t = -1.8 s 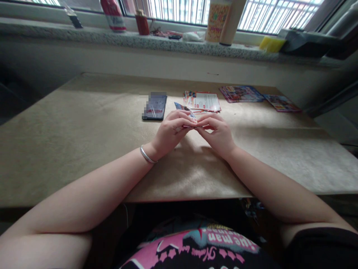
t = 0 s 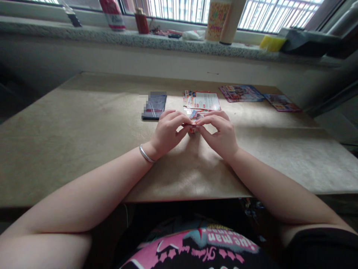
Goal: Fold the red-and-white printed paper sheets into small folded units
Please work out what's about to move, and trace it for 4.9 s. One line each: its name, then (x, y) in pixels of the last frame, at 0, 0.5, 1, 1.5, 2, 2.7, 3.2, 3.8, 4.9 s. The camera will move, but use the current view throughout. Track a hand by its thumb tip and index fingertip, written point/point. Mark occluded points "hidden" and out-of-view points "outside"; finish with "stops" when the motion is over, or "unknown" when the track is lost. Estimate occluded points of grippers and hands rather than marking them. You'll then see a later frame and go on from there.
right hand: (198, 126)/(197, 128) (200, 125)/(199, 124) (200, 126)/(198, 123) (201, 126)/(199, 122) (195, 129)/(196, 121) (196, 127)/(198, 126) (202, 123)/(201, 121) (201, 124)/(199, 122) (197, 128)/(197, 130)

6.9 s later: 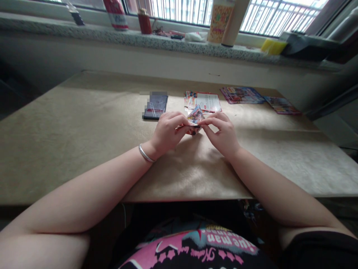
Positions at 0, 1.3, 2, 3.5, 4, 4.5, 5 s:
folded red-and-white printed flyer: (195, 120) (196, 116) (196, 112) (198, 127) stops
left hand: (191, 127)/(188, 129) (194, 128)/(190, 128) (187, 121)/(188, 125) (191, 139)/(191, 137) (192, 143)/(196, 139) (192, 143)/(198, 140) (193, 144)/(198, 141)
right hand: (203, 125)/(200, 126) (204, 125)/(202, 128) (208, 119)/(213, 115) (210, 135)/(204, 135) (210, 130)/(206, 129) (206, 124)/(204, 121) (209, 122)/(208, 118)

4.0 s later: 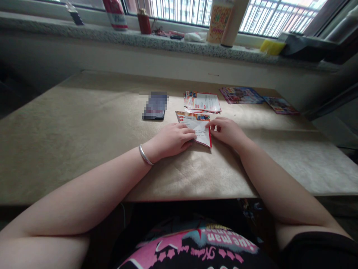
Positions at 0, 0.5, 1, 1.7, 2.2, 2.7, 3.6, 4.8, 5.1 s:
right hand: (210, 130)/(206, 129) (206, 124)/(203, 121) (208, 122)/(208, 118) (206, 120)/(208, 112) (213, 131)/(204, 119) (211, 131)/(204, 130) (205, 131)/(207, 131) (204, 126)/(206, 119) (203, 131)/(205, 129)

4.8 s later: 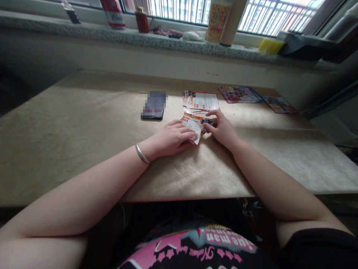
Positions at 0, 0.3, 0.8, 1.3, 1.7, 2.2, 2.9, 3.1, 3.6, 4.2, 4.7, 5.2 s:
folded red-and-white printed flyer: (196, 127) (196, 128) (195, 126) (195, 125) (194, 130) (195, 129) (197, 131) (197, 131) (197, 131) (193, 132) (191, 128) (189, 124)
left hand: (192, 145)/(196, 138) (191, 144)/(196, 140) (194, 147)/(196, 141) (193, 146)/(191, 139) (195, 147)/(201, 114) (192, 147)/(195, 133) (193, 147)/(197, 140) (192, 147)/(199, 141) (192, 146)/(193, 137) (192, 143)/(200, 116) (191, 137)/(193, 114) (192, 131)/(188, 120)
right hand: (203, 125)/(205, 118) (201, 130)/(204, 128) (200, 130)/(204, 120) (200, 130)/(199, 129) (200, 129)/(198, 127) (198, 131)/(197, 126) (199, 132)/(198, 127) (199, 132)/(196, 127) (199, 132)/(198, 127) (200, 133)/(201, 134) (199, 128)/(196, 127) (197, 128)/(196, 125)

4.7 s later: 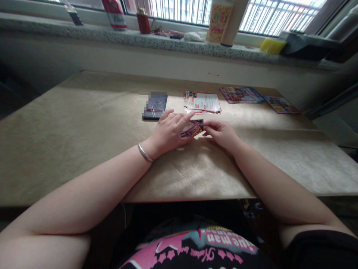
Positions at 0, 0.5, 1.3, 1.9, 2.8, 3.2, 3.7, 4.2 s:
folded red-and-white printed flyer: (192, 129) (191, 124) (192, 123) (193, 120) (196, 121) stops
left hand: (193, 138)/(194, 115) (193, 132)/(190, 120) (195, 125)/(190, 127) (192, 125)/(191, 127) (195, 128)/(191, 128) (193, 126)/(190, 128) (194, 129)/(190, 131) (196, 130)/(191, 132)

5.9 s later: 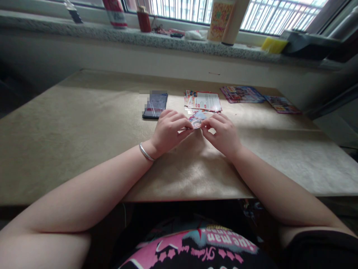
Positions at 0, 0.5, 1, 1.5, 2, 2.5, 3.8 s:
folded red-and-white printed flyer: (196, 120) (197, 121) (198, 125) (193, 118) (196, 125) (194, 127) (193, 124)
left hand: (197, 130)/(190, 130) (189, 127)/(190, 132) (190, 137)/(205, 130) (189, 131)/(195, 130) (186, 129)/(193, 131) (194, 136)/(190, 136) (197, 140)/(192, 140)
right hand: (204, 127)/(202, 130) (211, 122)/(210, 120) (212, 115)/(215, 118) (209, 128)/(204, 115) (207, 129)/(201, 128) (203, 135)/(198, 134) (203, 122)/(209, 123)

